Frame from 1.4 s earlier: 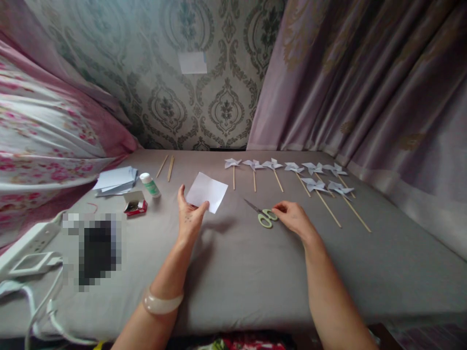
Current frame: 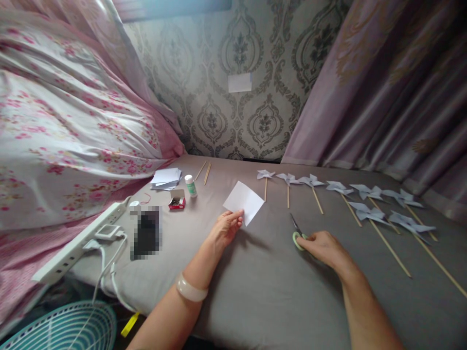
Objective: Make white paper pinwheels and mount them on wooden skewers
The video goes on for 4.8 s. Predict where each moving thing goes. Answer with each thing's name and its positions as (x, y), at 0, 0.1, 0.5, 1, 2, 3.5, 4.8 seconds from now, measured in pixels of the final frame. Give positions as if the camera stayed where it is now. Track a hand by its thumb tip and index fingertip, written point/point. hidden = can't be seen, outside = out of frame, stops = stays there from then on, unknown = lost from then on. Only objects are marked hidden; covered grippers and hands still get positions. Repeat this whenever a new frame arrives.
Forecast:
white paper square: (244, 202) (244, 203) (245, 190) (252, 188) (248, 194) (254, 198) (254, 197)
scissors with pale green handles: (299, 233) (296, 231) (297, 218) (278, 225) (273, 247) stops
left hand: (246, 211)/(236, 213) (245, 212)/(237, 212) (246, 203)/(239, 203) (255, 203)/(248, 202) (254, 207)/(247, 208) (259, 213)/(256, 215) (258, 213)/(255, 214)
right hand: (294, 237)/(308, 253) (292, 235)/(302, 246) (287, 225)/(289, 231) (266, 226)/(273, 237) (262, 248)/(275, 261) (257, 253)/(274, 264) (256, 251)/(272, 263)

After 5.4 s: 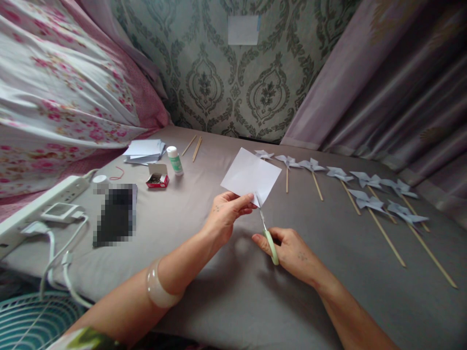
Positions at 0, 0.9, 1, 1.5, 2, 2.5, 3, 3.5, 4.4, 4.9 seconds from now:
white paper square: (252, 176) (258, 180) (258, 180) (256, 181) (257, 181) (259, 182) (260, 182) (261, 186) (273, 196) (273, 191)
scissors with pale green handles: (268, 234) (270, 232) (270, 232) (270, 232) (270, 232) (270, 232) (270, 232) (311, 209) (302, 210) (299, 213)
left hand: (258, 195)/(253, 198) (264, 201)/(259, 206) (264, 201)/(259, 205) (264, 201)/(259, 205) (262, 197)/(257, 204) (262, 197)/(257, 206) (263, 198)/(257, 206) (253, 197)/(253, 199) (257, 192)/(255, 197) (271, 210)/(266, 210)
right hand: (251, 237)/(269, 253) (254, 233)/(270, 249) (254, 234)/(270, 249) (254, 234)/(269, 250) (253, 234)/(270, 251) (254, 234)/(269, 251) (253, 234)/(270, 251) (296, 203)/(289, 220) (282, 213)/(288, 222) (280, 212)/(286, 223)

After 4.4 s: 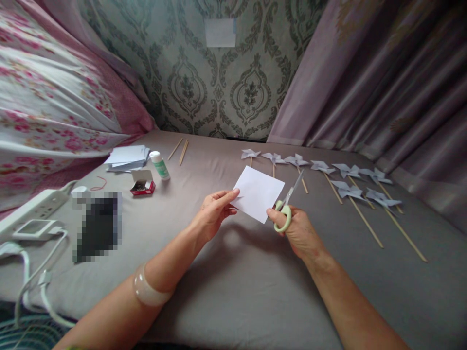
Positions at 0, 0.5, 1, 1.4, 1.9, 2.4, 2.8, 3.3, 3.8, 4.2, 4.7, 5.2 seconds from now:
white paper square: (257, 193) (257, 189) (235, 174) (239, 176) (240, 175) (240, 175) (239, 175) (238, 174) (237, 175) (247, 179) stops
scissors with pale green handles: (285, 205) (282, 208) (261, 225) (255, 233) (254, 232) (255, 232) (255, 231) (255, 231) (255, 231) (257, 227) stops
left hand: (241, 191)/(241, 196) (255, 208)/(252, 208) (237, 190)/(231, 191) (240, 192)/(235, 194) (241, 193)/(236, 195) (241, 194)/(236, 196) (241, 194)/(236, 196) (239, 193)/(236, 195) (241, 194)/(237, 196) (246, 199)/(243, 201) stops
right hand: (266, 209)/(274, 218) (264, 209)/(271, 219) (249, 222)/(254, 240) (240, 238)/(256, 250) (239, 240)/(255, 249) (240, 240)/(255, 249) (239, 237)/(255, 247) (240, 233)/(257, 247) (240, 233)/(256, 247) (242, 230)/(256, 244) stops

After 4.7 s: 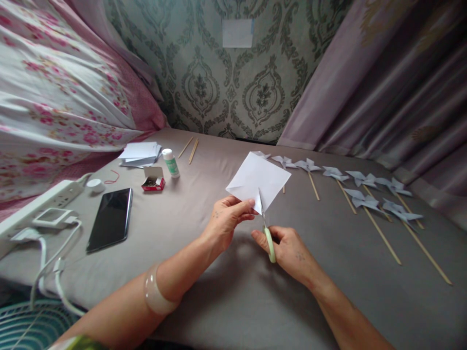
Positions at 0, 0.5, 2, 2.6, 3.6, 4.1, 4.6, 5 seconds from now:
white paper square: (258, 182) (258, 182) (268, 201) (273, 209) (250, 175) (248, 174) (252, 177) (252, 178)
scissors with pale green handles: (267, 231) (267, 231) (319, 205) (310, 212) (289, 216) (264, 239) stops
left hand: (258, 201)/(253, 204) (258, 201)/(252, 204) (255, 209)/(255, 203) (258, 201)/(256, 205) (252, 196)/(245, 201) (251, 196)/(244, 200) (255, 198)/(249, 203) (255, 199)/(250, 204)
right hand: (251, 232)/(267, 249) (251, 233)/(265, 250) (304, 199)/(294, 214) (289, 213)/(300, 225) (279, 212)/(278, 232) (250, 240)/(264, 258) stops

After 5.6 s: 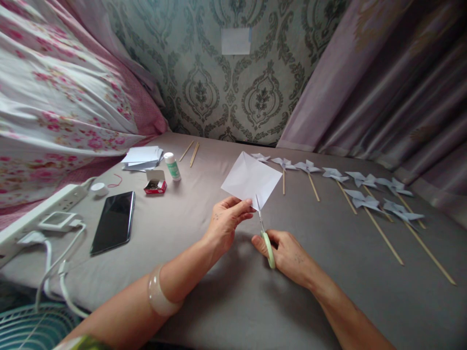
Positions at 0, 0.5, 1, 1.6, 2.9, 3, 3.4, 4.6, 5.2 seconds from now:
white paper square: (252, 180) (251, 179) (254, 181) (255, 183) (261, 185) (263, 184) (262, 182) (258, 197) (280, 187)
scissors with pale green handles: (265, 237) (265, 235) (266, 235) (268, 234) (264, 235) (263, 235) (262, 234) (291, 201) (314, 201)
left hand: (255, 200)/(250, 206) (255, 199)/(249, 206) (258, 202)/(251, 208) (260, 204)/(252, 211) (258, 204)/(253, 209) (256, 203)/(251, 206) (257, 201)/(251, 207) (244, 202)/(241, 199) (278, 202)/(270, 197)
right hand: (249, 238)/(266, 254) (249, 237)/(266, 254) (250, 236)/(265, 252) (251, 235)/(265, 250) (249, 239)/(262, 254) (249, 241)/(262, 256) (248, 242)/(258, 255) (275, 205)/(283, 212) (296, 199)/(300, 210)

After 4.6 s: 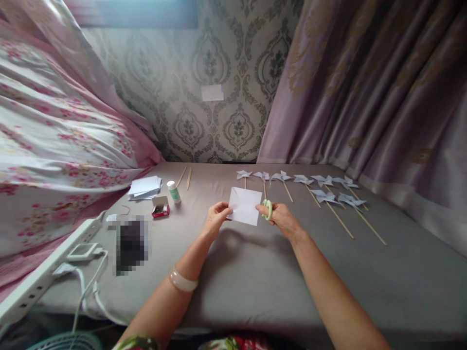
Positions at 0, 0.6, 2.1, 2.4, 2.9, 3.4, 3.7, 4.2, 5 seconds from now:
white paper square: (244, 205) (258, 196) (237, 189) (237, 188) (236, 188) (235, 188) (235, 188) (241, 190) (239, 191)
scissors with pale green handles: (266, 204) (281, 201) (250, 229) (251, 229) stops
left hand: (235, 210)/(233, 209) (257, 206)/(253, 204) (241, 200)/(236, 206) (241, 200)/(236, 206) (240, 199)/(237, 205) (239, 199)/(236, 204) (239, 198)/(235, 205) (245, 202)/(242, 206) (243, 201)/(241, 203)
right hand: (255, 208)/(263, 213) (269, 202)/(274, 210) (241, 231)/(252, 243) (241, 230)/(253, 243) (241, 232)/(253, 243) (239, 231)/(253, 243) (239, 230)/(255, 241) (240, 228)/(254, 240) (241, 227)/(255, 239)

